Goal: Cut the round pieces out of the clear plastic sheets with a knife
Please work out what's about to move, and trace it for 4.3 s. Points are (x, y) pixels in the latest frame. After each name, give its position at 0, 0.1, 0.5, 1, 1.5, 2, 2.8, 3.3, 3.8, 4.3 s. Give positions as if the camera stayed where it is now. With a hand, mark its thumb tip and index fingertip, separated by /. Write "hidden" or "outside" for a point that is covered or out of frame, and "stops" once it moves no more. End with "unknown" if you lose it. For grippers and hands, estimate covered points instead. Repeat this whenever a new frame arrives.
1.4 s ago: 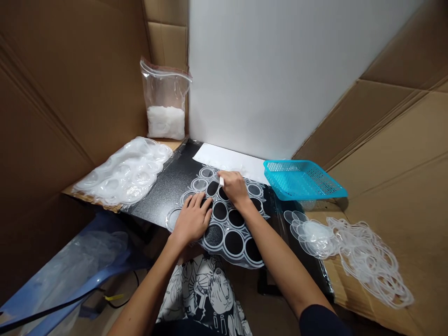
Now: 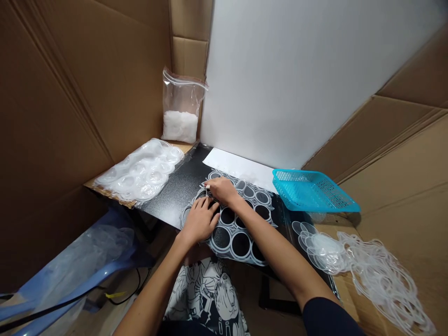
slim silver knife: (209, 186) (212, 182) (224, 167) (224, 166) (227, 170) (234, 165) (238, 176) (237, 178) (242, 168) (254, 181)
left hand: (219, 214)/(220, 205) (218, 214)/(219, 205) (218, 219)/(219, 206) (217, 215)/(219, 202) (222, 203)/(221, 194) (222, 204)/(220, 194) (221, 207)/(219, 196) stops

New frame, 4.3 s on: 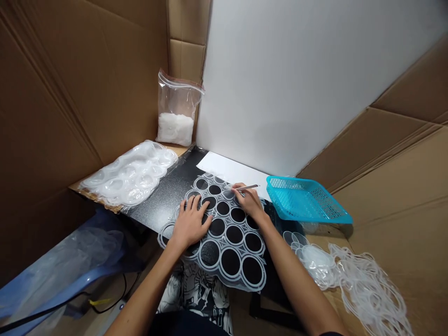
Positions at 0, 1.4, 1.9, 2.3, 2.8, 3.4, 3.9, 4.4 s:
slim silver knife: (246, 188) (261, 197) (251, 197) (278, 178) (345, 262) (296, 239) (355, 268) (195, 192)
round clear plastic piece: hidden hidden hidden hidden hidden (254, 234) (317, 256) hidden
left hand: (211, 215)/(209, 202) (212, 220)/(218, 213) (213, 221)/(218, 215) (211, 221)/(218, 215) (208, 220)/(215, 214) (250, 234)/(245, 235) (177, 206)/(180, 205) (163, 223)/(173, 213)
right hand: (234, 188)/(232, 188) (244, 200)/(243, 202) (243, 196)/(239, 196) (271, 179)/(267, 180) (316, 252)/(311, 252) (267, 232)/(260, 232) (323, 263)/(320, 265) (180, 208)/(180, 209)

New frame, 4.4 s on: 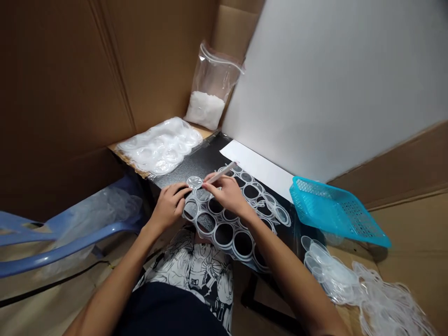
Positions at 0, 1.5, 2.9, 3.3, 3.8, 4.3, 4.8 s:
slim silver knife: (221, 174) (225, 148) (412, 305) (320, 210) (328, 214) (340, 221) (301, 227)
clear plastic sheet with rings: (233, 215) (232, 216) (233, 210) (233, 215) (230, 211) (233, 209) (227, 205)
round clear plastic piece: (195, 183) (214, 151) hidden hidden hidden hidden hidden
left hand: (183, 197)/(193, 191) (183, 196)/(189, 191) (250, 220)/(251, 207) (238, 238)/(245, 216) (223, 243)/(235, 210) (284, 317)/(290, 285) (270, 249)/(273, 234)
right hand: (204, 185)/(203, 187) (216, 150)/(213, 153) (378, 259)/(361, 243) (320, 215)/(321, 214) (310, 212)/(316, 215) (321, 210)/(300, 209) (280, 226)/(275, 225)

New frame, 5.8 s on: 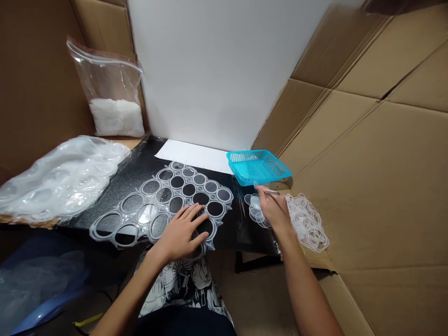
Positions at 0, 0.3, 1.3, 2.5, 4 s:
slim silver knife: (270, 191) (250, 191) (233, 195) (219, 189) (212, 183)
clear plastic sheet with rings: (171, 205) (167, 205) (164, 206) (156, 206) (156, 209)
left hand: (207, 233)/(209, 216) (216, 223)/(218, 215) (222, 232)/(221, 213) (208, 222)/(208, 207) (200, 220)/(200, 204)
right hand: (258, 190)/(253, 190) (234, 198)/(230, 198) (230, 191)/(225, 187) (205, 192)/(202, 195) (199, 190)/(199, 192)

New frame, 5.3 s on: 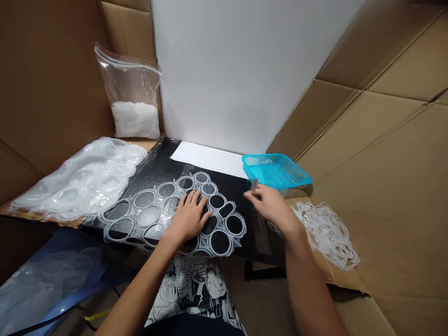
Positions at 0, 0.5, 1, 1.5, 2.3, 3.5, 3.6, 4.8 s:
slim silver knife: (253, 187) (220, 181) (219, 181) (250, 184) (215, 173) (274, 188) (293, 215) (233, 156)
clear plastic sheet with rings: (176, 215) (176, 216) (176, 216) (179, 216) (176, 221) (175, 219) (175, 217) (185, 188)
left hand: (211, 211)/(208, 198) (210, 212)/(207, 199) (210, 212)/(208, 198) (209, 213)/(207, 202) (204, 201)/(202, 189) (204, 202)/(201, 190) (204, 196)/(201, 184) (160, 133)/(163, 133)
right hand: (245, 193)/(244, 198) (207, 186)/(206, 188) (206, 187)/(204, 189) (246, 180)/(241, 177) (202, 177)/(201, 179) (265, 187)/(260, 188) (279, 209)/(273, 209) (229, 152)/(226, 151)

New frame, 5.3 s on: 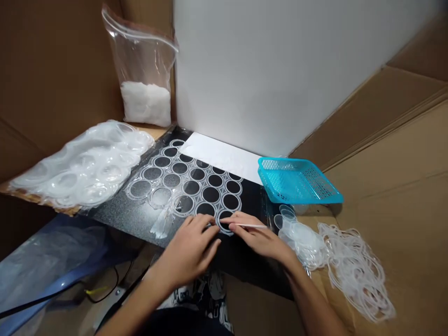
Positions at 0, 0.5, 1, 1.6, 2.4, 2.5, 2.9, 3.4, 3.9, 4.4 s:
slim silver knife: (249, 225) (256, 227) (254, 230) (260, 196) (227, 202) (226, 204) (226, 211) (228, 191) (237, 173) (226, 209)
left hand: (218, 235)/(224, 227) (223, 260)/(232, 244) (226, 261)/(231, 244) (230, 262)/(230, 244) (209, 250)/(211, 237) (204, 246)/(206, 233) (206, 246)/(209, 230) (209, 247)/(209, 229) (208, 246)/(209, 231) (187, 223)/(189, 210)
right hand: (230, 222)/(219, 219) (234, 229)/(230, 229) (234, 231)/(228, 232) (249, 193)/(243, 190) (210, 211)/(204, 212) (206, 216)/(203, 220) (208, 219)/(204, 221) (219, 190)/(214, 188) (223, 174)/(217, 177) (207, 217)/(202, 222)

